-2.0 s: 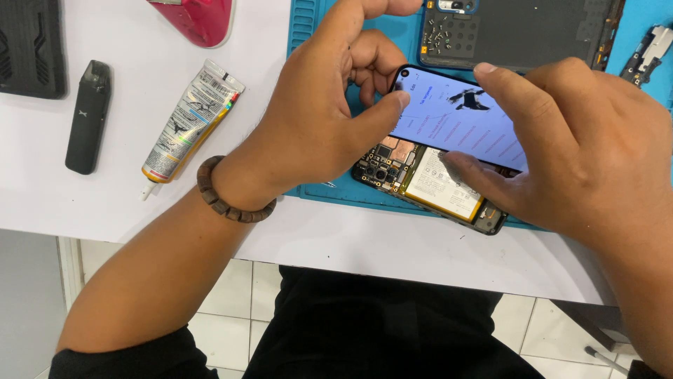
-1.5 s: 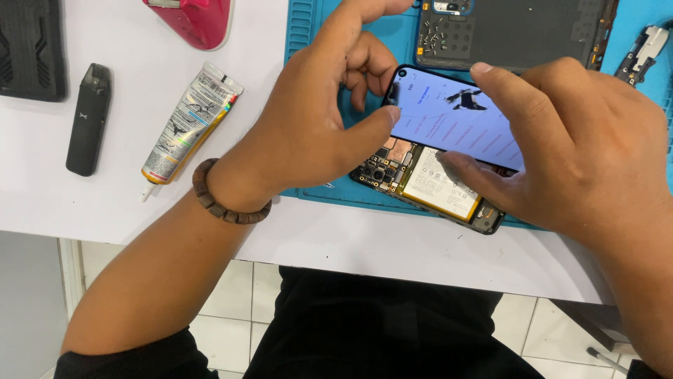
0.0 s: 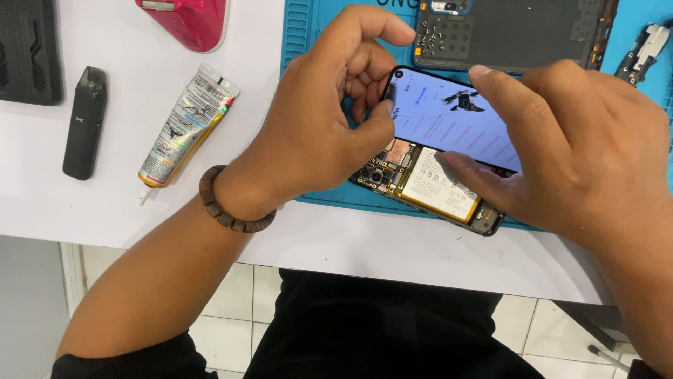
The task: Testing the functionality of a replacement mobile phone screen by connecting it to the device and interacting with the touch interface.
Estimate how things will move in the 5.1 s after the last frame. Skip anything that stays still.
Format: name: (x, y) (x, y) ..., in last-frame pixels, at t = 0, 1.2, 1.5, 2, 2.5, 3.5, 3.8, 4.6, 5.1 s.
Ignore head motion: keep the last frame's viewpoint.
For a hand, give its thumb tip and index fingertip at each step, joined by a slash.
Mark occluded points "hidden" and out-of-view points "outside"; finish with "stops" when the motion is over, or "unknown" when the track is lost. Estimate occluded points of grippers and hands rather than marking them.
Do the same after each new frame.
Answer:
left hand: (385, 111)/(402, 45) (437, 111)/(500, 33) (442, 110)/(503, 34) (436, 108)/(500, 30) (445, 107)/(503, 30) (447, 112)/(503, 34) (433, 117)/(505, 27) (450, 111)/(505, 36) (453, 109)/(505, 39)

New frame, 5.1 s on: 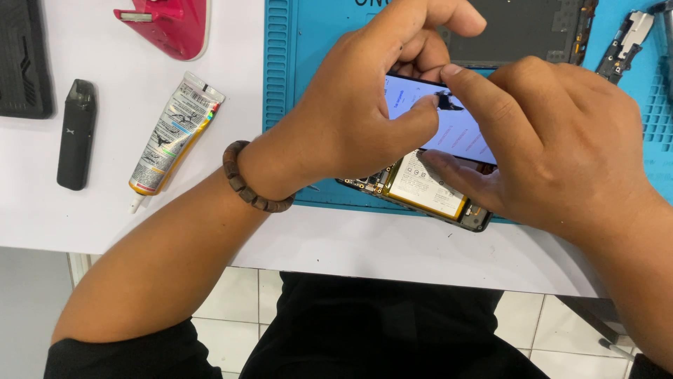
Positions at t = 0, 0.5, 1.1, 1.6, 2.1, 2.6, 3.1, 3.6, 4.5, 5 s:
left hand: (428, 105)/(473, 32) (410, 112)/(475, 13) (424, 107)/(477, 22) (422, 110)/(478, 12) (412, 115)/(485, 11) (437, 93)/(502, 11) (422, 108)/(490, 22) (430, 102)/(489, 19) (417, 108)/(483, 24) (413, 113)/(483, 17)

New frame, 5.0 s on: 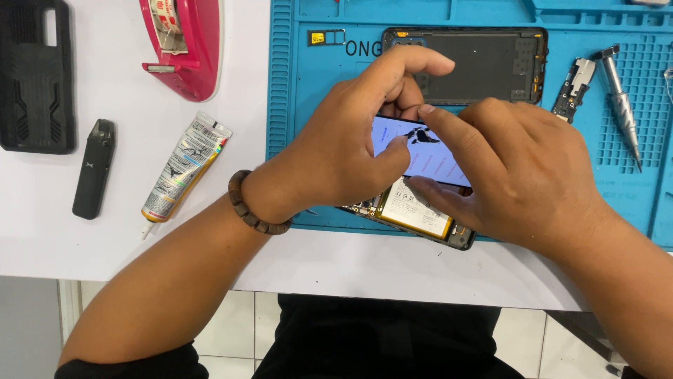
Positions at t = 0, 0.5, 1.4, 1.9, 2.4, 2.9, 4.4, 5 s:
left hand: (394, 146)/(445, 70) (397, 143)/(447, 73) (396, 141)/(446, 71) (396, 150)/(444, 67) (401, 143)/(447, 74) (411, 150)/(450, 58) (411, 147)/(459, 72) (411, 143)/(457, 74)
right hand: (412, 163)/(430, 112) (412, 166)/(429, 112) (408, 166)/(427, 112) (410, 165)/(429, 111) (411, 165)/(430, 112) (410, 165)/(434, 108) (413, 162)/(441, 120) (412, 163)/(438, 118)

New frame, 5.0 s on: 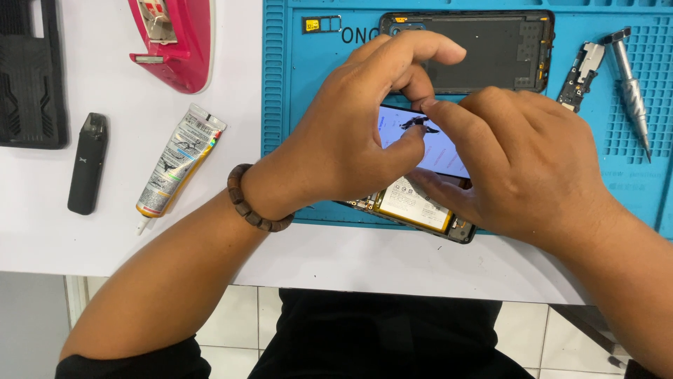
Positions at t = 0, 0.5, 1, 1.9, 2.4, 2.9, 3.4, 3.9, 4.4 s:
left hand: (408, 133)/(456, 59) (409, 132)/(455, 63) (409, 129)/(452, 64) (417, 146)/(453, 17) (408, 139)/(453, 55) (408, 137)/(451, 59) (407, 134)/(453, 62) (409, 130)/(452, 65) (414, 134)/(455, 27)

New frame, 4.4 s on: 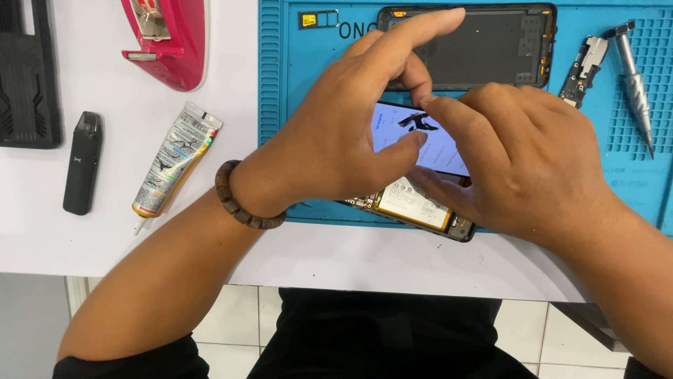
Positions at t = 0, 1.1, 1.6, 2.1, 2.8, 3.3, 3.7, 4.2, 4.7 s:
lit replacement phone screen: (435, 142) (436, 142) (435, 143) (432, 142) (423, 136) (430, 145) (430, 143) (437, 144) (465, 147)
left hand: (412, 132)/(453, 21) (409, 132)/(445, 64) (411, 128)/(445, 71) (415, 138)/(454, 20) (421, 119)/(449, 41) (427, 128)/(467, 31) (397, 129)/(419, 56) (396, 123)/(422, 68) (398, 123)/(415, 64)
right hand: (410, 149)/(434, 101) (408, 154)/(433, 101) (407, 153)/(432, 100) (409, 152)/(437, 101) (416, 165)/(436, 104) (424, 169)/(446, 106) (437, 170)/(467, 97) unknown

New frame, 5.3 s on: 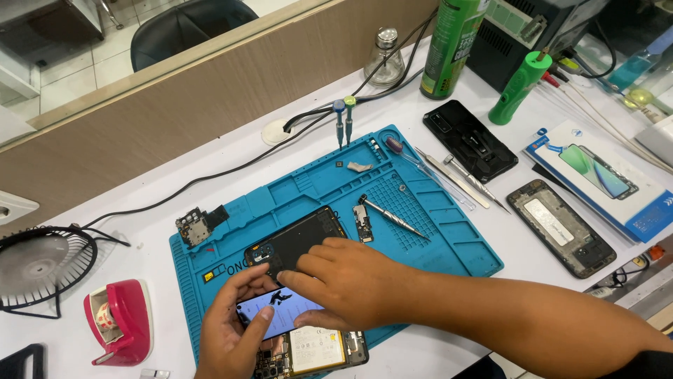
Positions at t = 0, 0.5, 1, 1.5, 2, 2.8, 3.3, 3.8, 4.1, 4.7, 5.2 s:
lit replacement phone screen: (290, 308) (291, 309) (292, 308) (289, 310) (291, 301) (298, 289) (299, 291) (300, 290) (292, 300) (289, 308) (291, 307)
left hand: (267, 304)/(265, 267) (266, 300)/(274, 272) (268, 293)/(278, 270) (267, 298)/(278, 290) (256, 293)/(266, 282) (257, 287)/(266, 272) (264, 294)/(270, 277) (267, 294)/(274, 277) (268, 294)/(276, 279) (267, 295)/(276, 285) (260, 299)/(273, 287)
right hand: (296, 325)/(282, 279) (300, 327)/(291, 288) (300, 327)/(293, 287) (296, 325)/(288, 286) (313, 279)/(304, 243) (312, 286)/(309, 253) (511, 82)/(449, 103) outside (312, 321)/(297, 267) (301, 318)/(292, 281) (553, 232)/(403, 252)

